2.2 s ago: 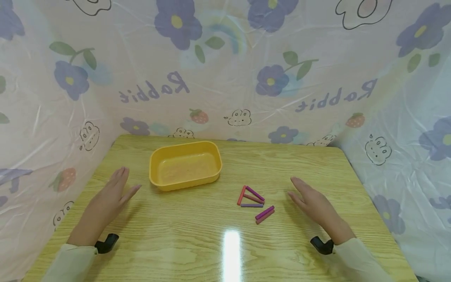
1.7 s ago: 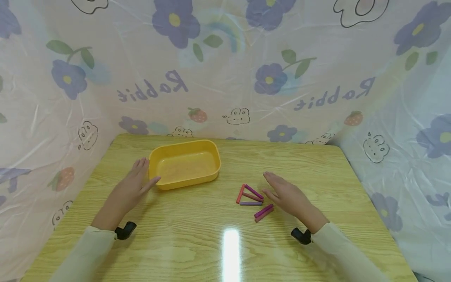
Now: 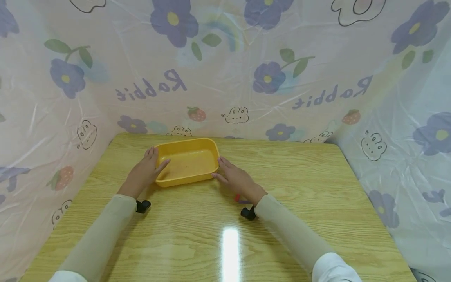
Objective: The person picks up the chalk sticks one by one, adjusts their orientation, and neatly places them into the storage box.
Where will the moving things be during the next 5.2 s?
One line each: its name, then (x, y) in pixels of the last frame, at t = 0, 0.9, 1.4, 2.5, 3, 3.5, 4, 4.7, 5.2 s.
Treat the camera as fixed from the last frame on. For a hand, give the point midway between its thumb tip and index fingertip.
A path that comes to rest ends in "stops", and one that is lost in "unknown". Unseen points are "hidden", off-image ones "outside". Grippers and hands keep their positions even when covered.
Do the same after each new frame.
yellow plastic storage box: (186, 162) (189, 162) (191, 166) (194, 172) (195, 175) (195, 178) (197, 182) (197, 187) (197, 189)
left hand: (163, 154) (165, 153) (168, 155) (170, 162) unknown
right hand: (217, 168) (221, 171) (221, 177) (224, 186) (224, 190) (225, 195) (227, 199) (228, 205) (229, 209)

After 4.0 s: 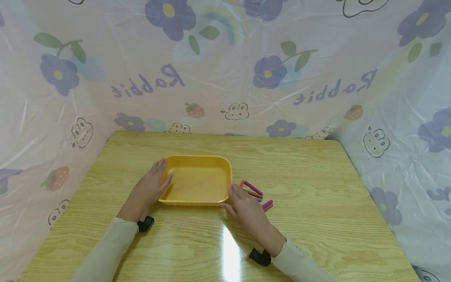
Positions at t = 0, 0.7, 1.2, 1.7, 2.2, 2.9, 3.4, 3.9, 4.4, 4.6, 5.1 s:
yellow plastic storage box: (196, 181) (196, 186) (196, 188) stops
right hand: (227, 198) (228, 204) (229, 208) (229, 210) (229, 209) (260, 190) (261, 189) (258, 189) (254, 190) (254, 189) (256, 185)

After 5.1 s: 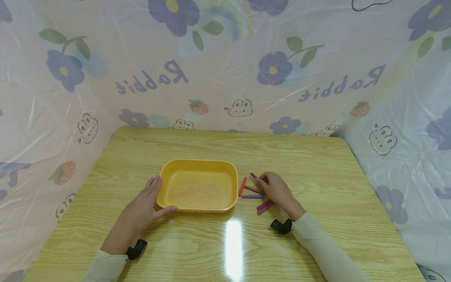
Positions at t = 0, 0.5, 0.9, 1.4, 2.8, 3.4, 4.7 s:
magenta chalk stick: (257, 179) (259, 172) (259, 173) (252, 173) (213, 202) stops
right hand: (260, 182) (261, 173) (261, 173) (253, 174) (221, 180) (221, 180) (255, 174)

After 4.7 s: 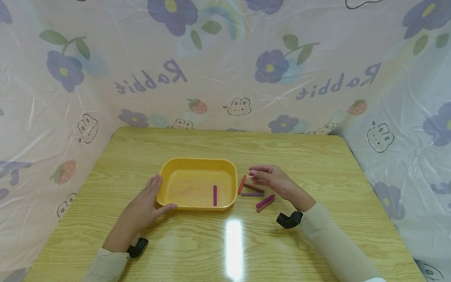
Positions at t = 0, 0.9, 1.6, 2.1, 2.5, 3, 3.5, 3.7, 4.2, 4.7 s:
brownish-red chalk stick: (254, 188) (254, 188) (251, 187) (252, 187) (252, 187) (254, 180) (255, 173) (254, 173) (251, 171) (245, 172)
right hand: (254, 172) (255, 185) (253, 189) (253, 189) (253, 189) (255, 182) (257, 174) (256, 173) (253, 172) (247, 173)

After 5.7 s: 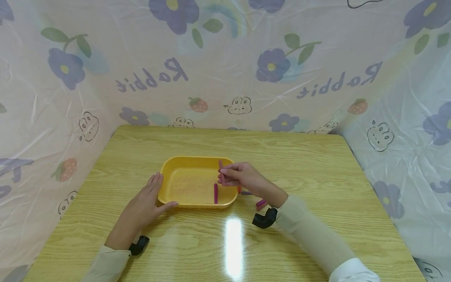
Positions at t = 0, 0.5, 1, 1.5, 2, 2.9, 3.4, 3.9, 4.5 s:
brownish-red chalk stick: (222, 173) (214, 176) (206, 180) (203, 184) (199, 187) (199, 188) (197, 190) (185, 193) (185, 193)
right hand: (222, 173) (215, 176) (207, 181) (203, 185) (198, 188) stops

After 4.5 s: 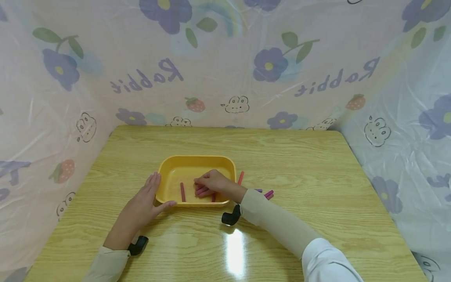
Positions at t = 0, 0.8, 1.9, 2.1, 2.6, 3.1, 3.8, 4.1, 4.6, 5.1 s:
violet chalk stick: (258, 190) (258, 190) (258, 190) (258, 190) (248, 194) (247, 194) (248, 195) (248, 194) (250, 188) (250, 189)
right hand: (196, 185) (203, 173) (250, 180) (250, 185) (249, 192) (249, 194) (249, 195) (250, 194) (251, 187) (251, 184)

